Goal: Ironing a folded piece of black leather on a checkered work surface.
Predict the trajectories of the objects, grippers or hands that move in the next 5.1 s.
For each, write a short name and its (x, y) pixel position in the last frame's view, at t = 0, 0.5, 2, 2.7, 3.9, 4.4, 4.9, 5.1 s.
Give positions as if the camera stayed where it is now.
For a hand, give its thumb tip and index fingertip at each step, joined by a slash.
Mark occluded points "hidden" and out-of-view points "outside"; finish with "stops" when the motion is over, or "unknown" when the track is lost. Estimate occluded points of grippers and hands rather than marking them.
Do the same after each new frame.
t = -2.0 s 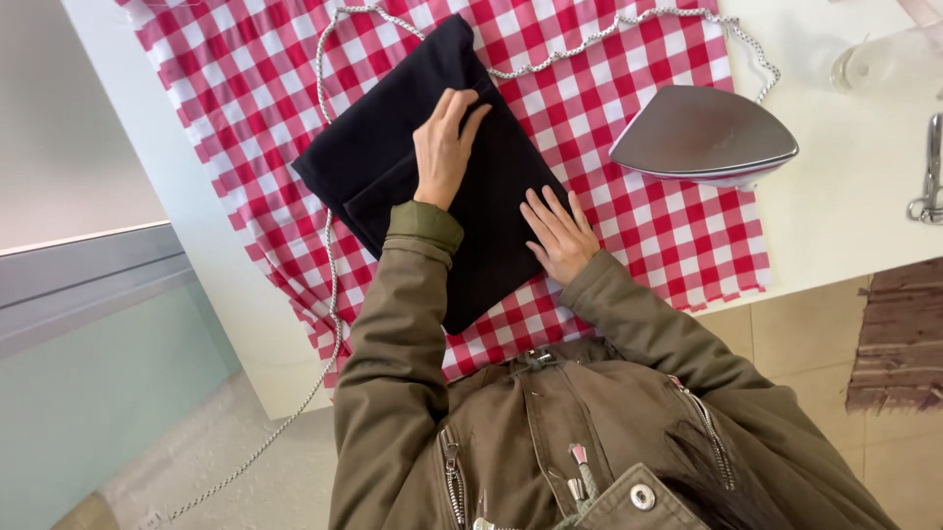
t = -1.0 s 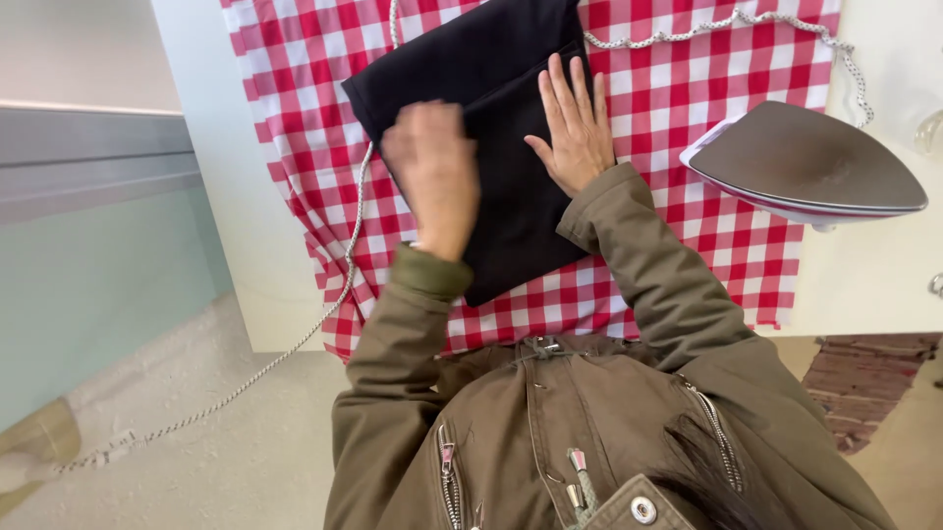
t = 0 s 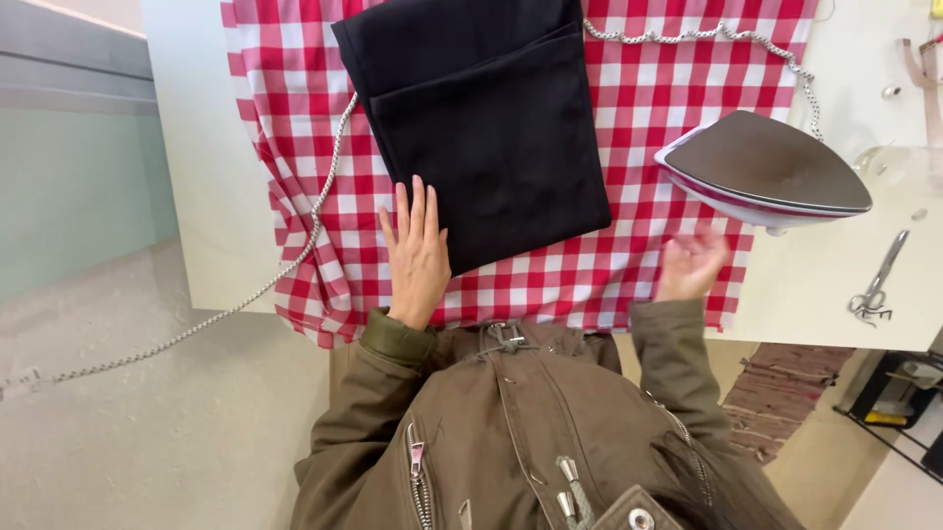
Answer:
white and magenta steam iron: (763, 172) (692, 125) (530, 72) (569, 65) (530, 63) (486, 76) (476, 68) (478, 69)
left hand: (439, 228)/(422, 185) (500, 142)/(496, 93) (486, 106)/(475, 54) (486, 108)/(474, 55) (458, 118)/(439, 64) (448, 123)/(424, 75) stops
right hand: (669, 239)/(698, 224) (710, 171)/(733, 151) (544, 69)/(569, 45) (581, 69)/(611, 37) (544, 61)/(572, 26) (505, 80)/(530, 49) (498, 70)/(524, 40) (499, 70)/(525, 41)

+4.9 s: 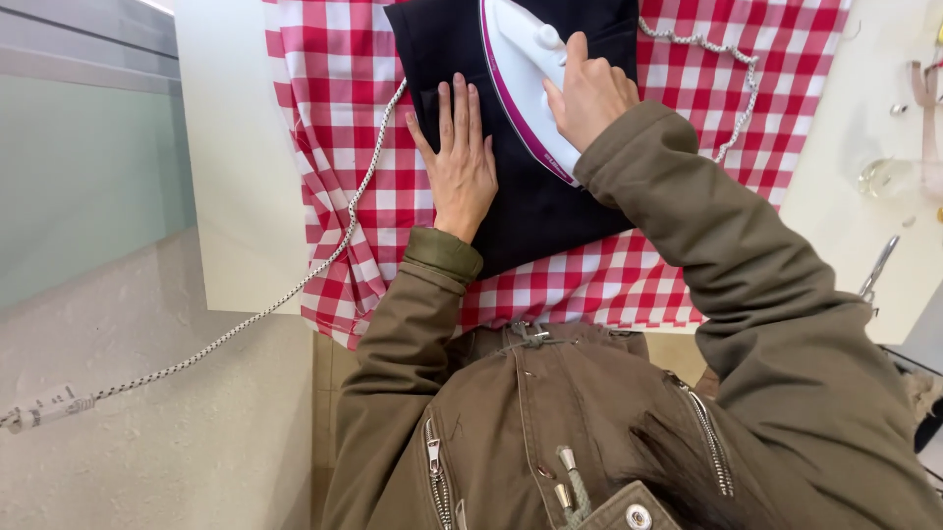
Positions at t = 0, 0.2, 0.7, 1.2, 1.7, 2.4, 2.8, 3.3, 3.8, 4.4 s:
white and magenta steam iron: (532, 85) (535, 86) (525, 88) (522, 94) (514, 93) (609, 96) (641, 85) (842, 141) (868, 165) (846, 151)
left hand: (489, 137)/(471, 86) (491, 137)/(475, 88) (490, 134)/(472, 87) (489, 145)/(458, 98) (485, 145)/(455, 99) (544, 114)/(533, 61) (543, 116)/(530, 61) (544, 75)/(532, 56) (490, 29)/outside (484, 28)/(460, 30)
right hand: (552, 88)/(581, 60) (553, 88)/(582, 60) (538, 93)/(567, 67) (527, 91)/(558, 54) (514, 85)/(542, 53) (609, 93)/(641, 70) (643, 85)/(674, 59) (773, 176)/(812, 159) (765, 179)/(799, 165) (545, 260)/(542, 238)

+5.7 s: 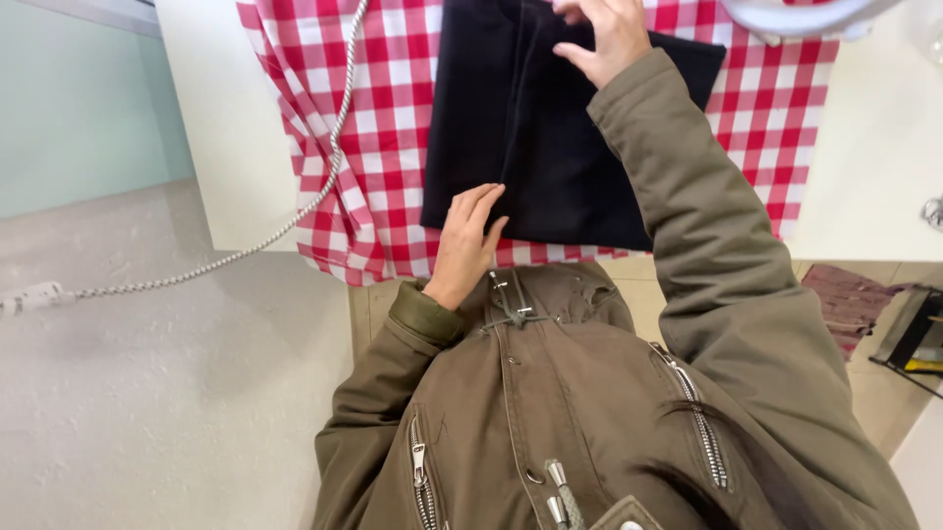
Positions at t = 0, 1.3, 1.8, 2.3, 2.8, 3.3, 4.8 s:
folded black garment: (557, 125) (558, 131) (602, 112) (539, 96) (538, 119) (546, 117) (560, 115)
left hand: (504, 218)/(498, 184) (513, 206)/(490, 192) (740, 288)/(733, 265) (644, 260)/(643, 227) (484, 184)/(465, 176) (484, 184)/(467, 176) (575, 116)/(573, 46)
right hand: (561, 48)/(566, 5) (573, 64)/(570, 39) outside/(924, 84) (754, 20)/(759, 9) (533, 22)/(542, 0) (541, 21)/outside (531, 7)/outside

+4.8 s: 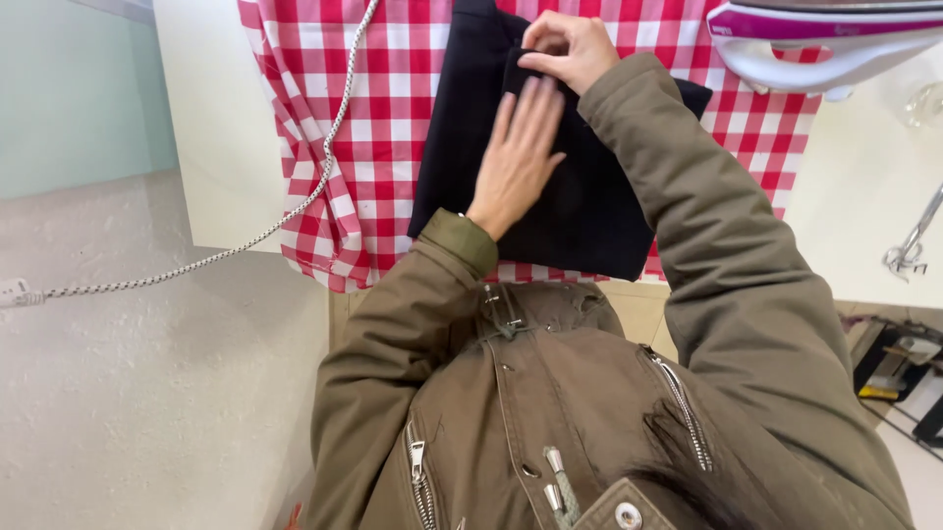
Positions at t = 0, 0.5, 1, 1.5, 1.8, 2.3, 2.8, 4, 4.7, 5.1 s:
folded black garment: (548, 155) (576, 146) (591, 155) (590, 160) (602, 161) (604, 162) (603, 146) stops
left hand: (564, 164)/(562, 104) (543, 134)/(535, 89) (529, 123)/(533, 93) (536, 117)/(544, 99) (534, 109)/(537, 99) (549, 88)/(542, 52) (531, 73)/(524, 71) (507, 183)/(491, 148) (545, 168)/(515, 117) (515, 170)/(490, 125)
right hand: (523, 63)/(531, 50) (660, 93)/(671, 93) (638, 129)/(652, 105) (638, 128)/(662, 114) (665, 117)/(686, 116) (673, 103)/(684, 115) (675, 95)/(693, 113) (513, 133)/(525, 59) (528, 142)/(534, 79) (620, 179)/(670, 127)

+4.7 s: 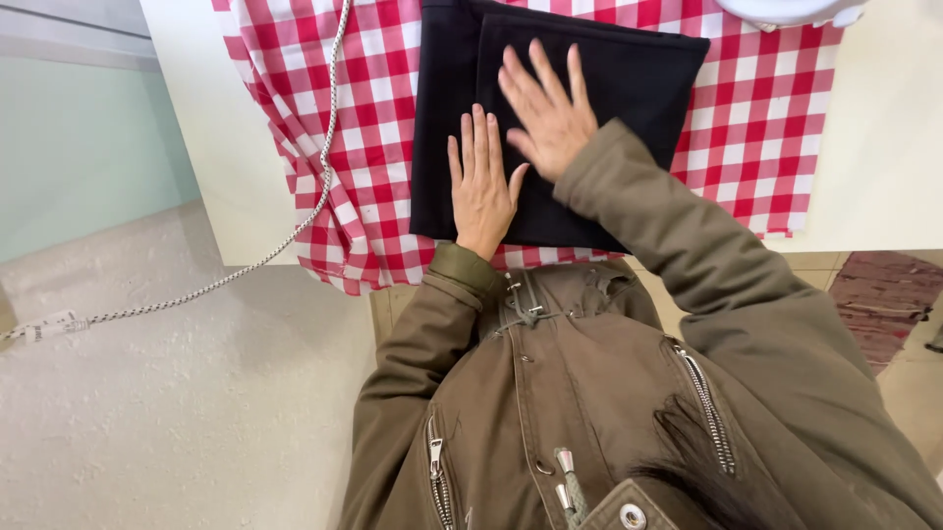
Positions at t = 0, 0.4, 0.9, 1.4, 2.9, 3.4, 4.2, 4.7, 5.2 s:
folded black garment: (548, 130) (548, 130) (548, 130) (548, 130) (629, 209) (620, 198) (613, 186) (601, 179) (557, 191)
left hand: (528, 160)/(489, 113) (498, 166)/(464, 126) (371, 186)/(359, 149) (491, 116)/(529, 105) (555, 123)/(561, 120) (573, 109)/(577, 92) (526, 139)/(543, 130) (501, 207)/(529, 185) (523, 272)/(520, 242)
right hand: (510, 136)/(504, 72) (614, 160)/(660, 99) (633, 252)/(655, 221) (491, 330)/(476, 281) (544, 269)/(559, 269) (549, 272)/(563, 265) (534, 269)/(557, 227) (549, 268)/(545, 222) (545, 199)/(531, 200)

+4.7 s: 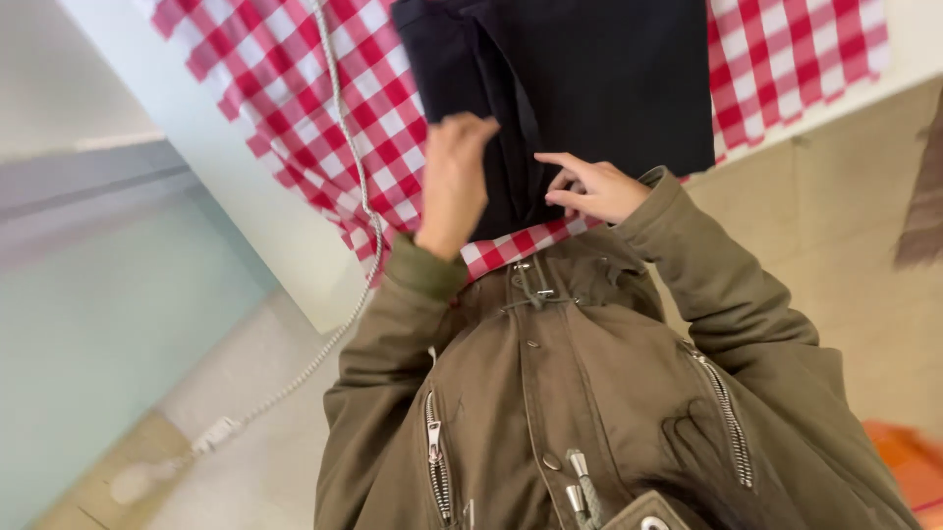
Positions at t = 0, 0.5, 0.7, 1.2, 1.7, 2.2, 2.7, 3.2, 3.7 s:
folded black garment: (567, 88) (521, 117) (521, 117) (521, 117) (521, 117) (521, 117) (521, 117) (521, 117) (564, 96)
left hand: (474, 151)/(490, 120) (526, 208)/(511, 179) (532, 210)/(511, 178) (539, 211)/(507, 181) (546, 216)/(531, 183) (562, 184)/(509, 148) (577, 229)/(550, 190) (530, 208)/(515, 160) (457, 165)/(444, 141)
right hand: (551, 196)/(536, 153) (528, 130)/(515, 137) (543, 117)/(509, 120) (528, 148)/(485, 119) (529, 87)/(489, 78) (522, 100)/(470, 67) (506, 66)/(456, 18) (642, 166)/(612, 133) (685, 97)/(671, 75)

